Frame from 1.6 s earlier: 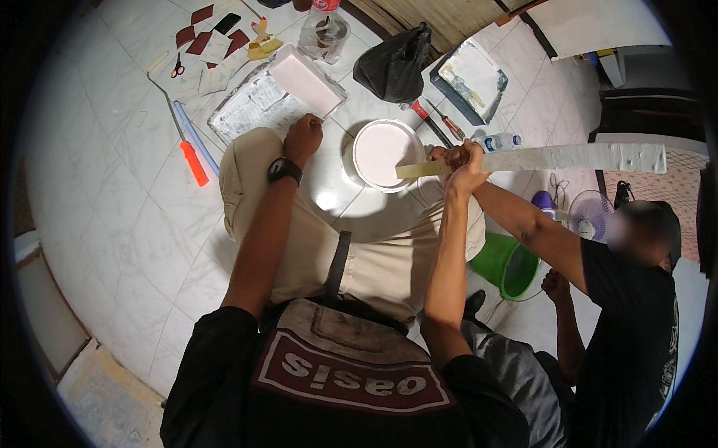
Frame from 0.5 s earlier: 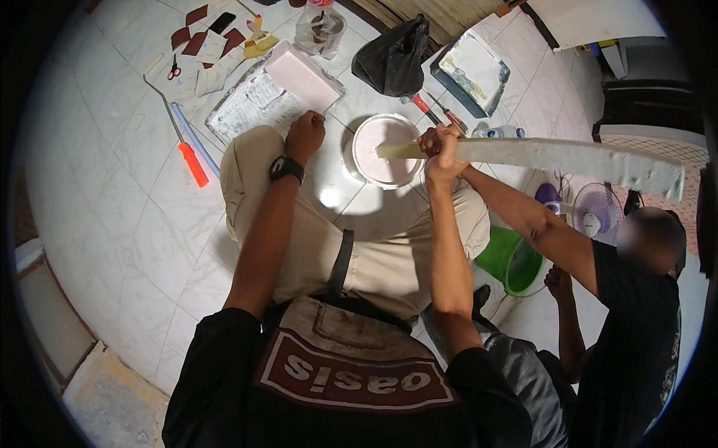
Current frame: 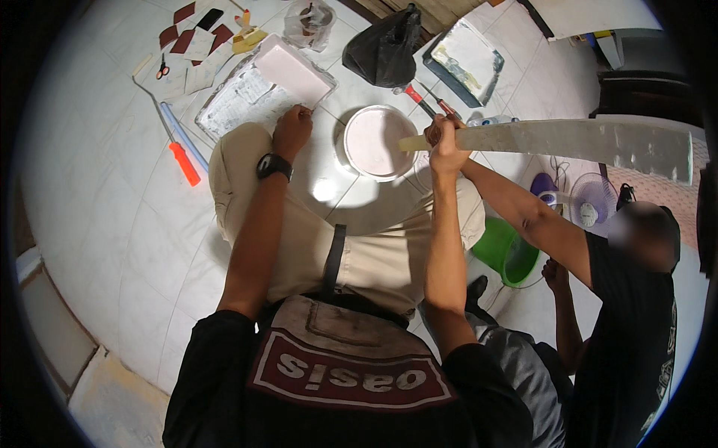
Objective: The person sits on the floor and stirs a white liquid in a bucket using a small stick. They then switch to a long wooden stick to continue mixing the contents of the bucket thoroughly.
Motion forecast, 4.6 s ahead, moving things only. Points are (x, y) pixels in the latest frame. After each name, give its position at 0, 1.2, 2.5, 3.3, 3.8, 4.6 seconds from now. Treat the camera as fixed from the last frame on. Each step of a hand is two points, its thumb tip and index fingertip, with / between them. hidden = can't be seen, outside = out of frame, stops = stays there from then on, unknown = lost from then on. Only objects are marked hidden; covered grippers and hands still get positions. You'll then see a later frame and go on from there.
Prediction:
long flat wooden stick: (536, 137) (530, 152) (512, 116) (525, 138) (517, 162) (514, 144)
right hand: (434, 125)/(435, 131) (456, 129)/(452, 143) (427, 103)/(429, 124) (449, 126)/(449, 144) (484, 129)/(477, 148) (456, 124)/(452, 140)

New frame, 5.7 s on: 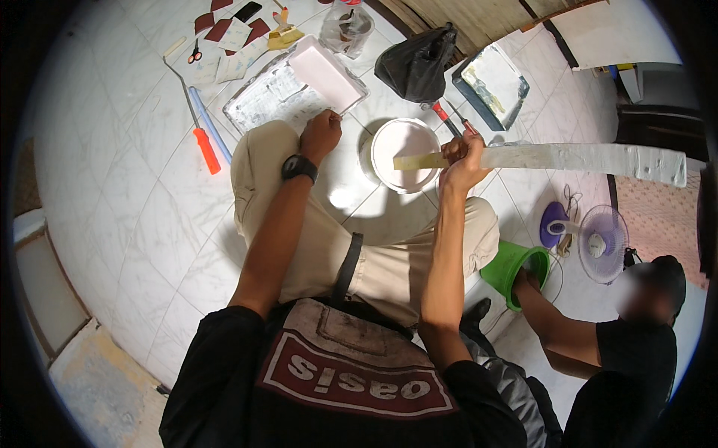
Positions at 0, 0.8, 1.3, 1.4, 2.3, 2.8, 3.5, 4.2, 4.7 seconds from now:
long flat wooden stick: (533, 157) (545, 171) (534, 175) (538, 178) (540, 201) (552, 196) (545, 158) (532, 170) (567, 182)
right hand: (470, 134)/(466, 149) (472, 148)/(469, 164) (486, 139)/(479, 153) (484, 137)/(473, 151) (528, 174)/(519, 190) (525, 163)/(519, 186) (467, 126)/(465, 146) (493, 143)/(488, 162) (548, 148)/(539, 177)

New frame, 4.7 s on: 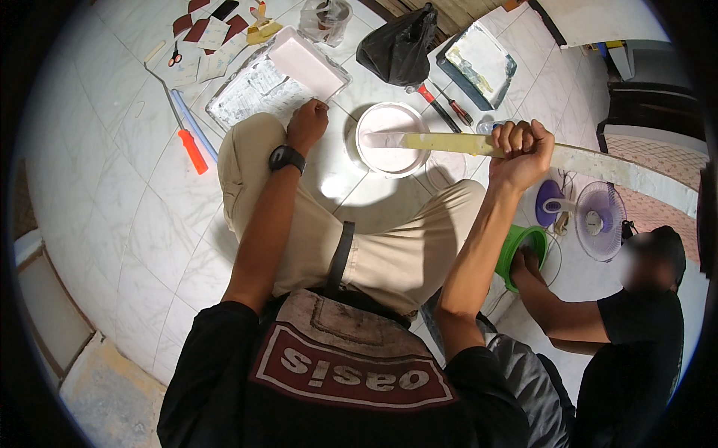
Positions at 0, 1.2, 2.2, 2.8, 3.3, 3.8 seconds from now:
long flat wooden stick: (561, 158) (507, 65) (527, 141) (529, 128) (529, 158) (531, 152)
right hand: (539, 124)/(532, 154) (406, 87)/(412, 99) (456, 124)/(457, 144) (443, 101)/(444, 120) (454, 132)/(451, 153) (502, 121)/(493, 145)

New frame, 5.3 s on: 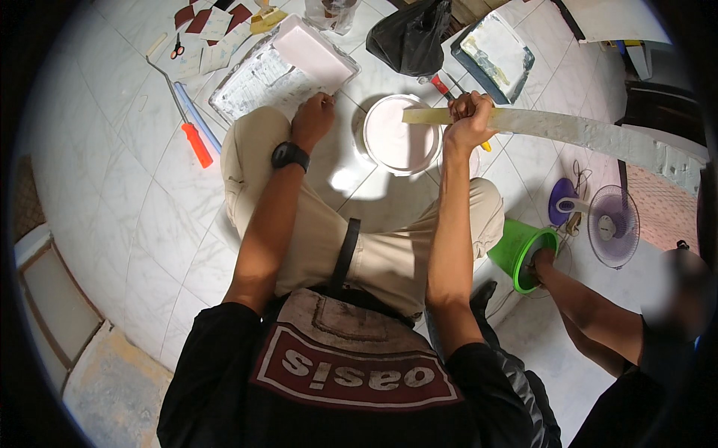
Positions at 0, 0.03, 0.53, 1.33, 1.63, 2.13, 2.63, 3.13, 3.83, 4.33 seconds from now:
long flat wooden stick: (547, 125) (547, 126) (534, 167) (536, 124) (538, 185) (550, 122) (535, 190) (554, 173) (538, 203) (553, 130)
right hand: (477, 94)/(475, 113) (475, 94)/(473, 112) (457, 134)/(458, 154) (453, 95)/(448, 112) (446, 139)/(452, 161) (477, 95)/(473, 109) (436, 128)/(435, 150) (473, 127)/(473, 145) (454, 149)/(454, 169) (474, 97)/(474, 116)

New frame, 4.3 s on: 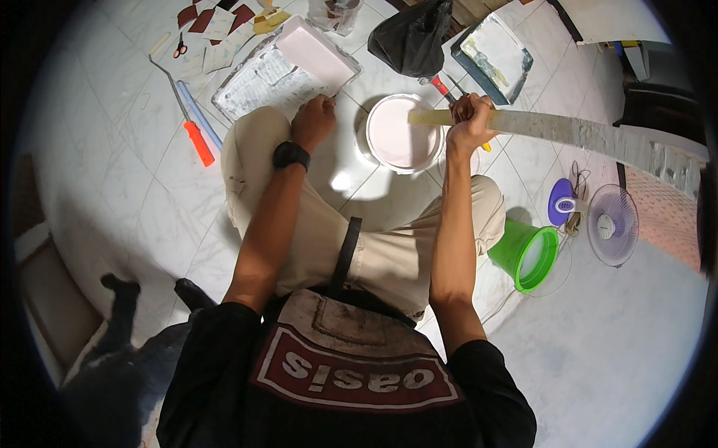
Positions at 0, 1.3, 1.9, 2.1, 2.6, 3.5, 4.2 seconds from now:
long flat wooden stick: (552, 128) (540, 163) (551, 161) (548, 137) (542, 196) (538, 164) (562, 187)
right hand: (474, 96)/(474, 114) (449, 115)/(451, 137) (478, 120)/(479, 143) (470, 105)/(471, 125) (461, 148)/(461, 168) (502, 140)/(496, 158) (549, 157)/(536, 176)

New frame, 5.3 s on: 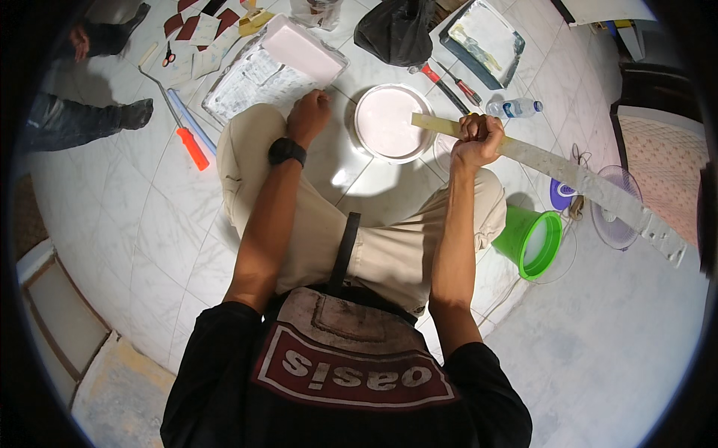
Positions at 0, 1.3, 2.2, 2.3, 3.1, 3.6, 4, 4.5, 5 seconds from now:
long flat wooden stick: (550, 164) (550, 165) (532, 146) (536, 150) (552, 149) (534, 134) (554, 145) (548, 149) (543, 139)
right hand: (493, 119)/(486, 137) (519, 136)/(512, 156) (498, 116)/(490, 135) (511, 122)/(501, 141) (482, 116)/(484, 134) (484, 105)/(479, 120) (513, 118)/(511, 139) (495, 110)/(489, 125) (500, 113)/(497, 132)

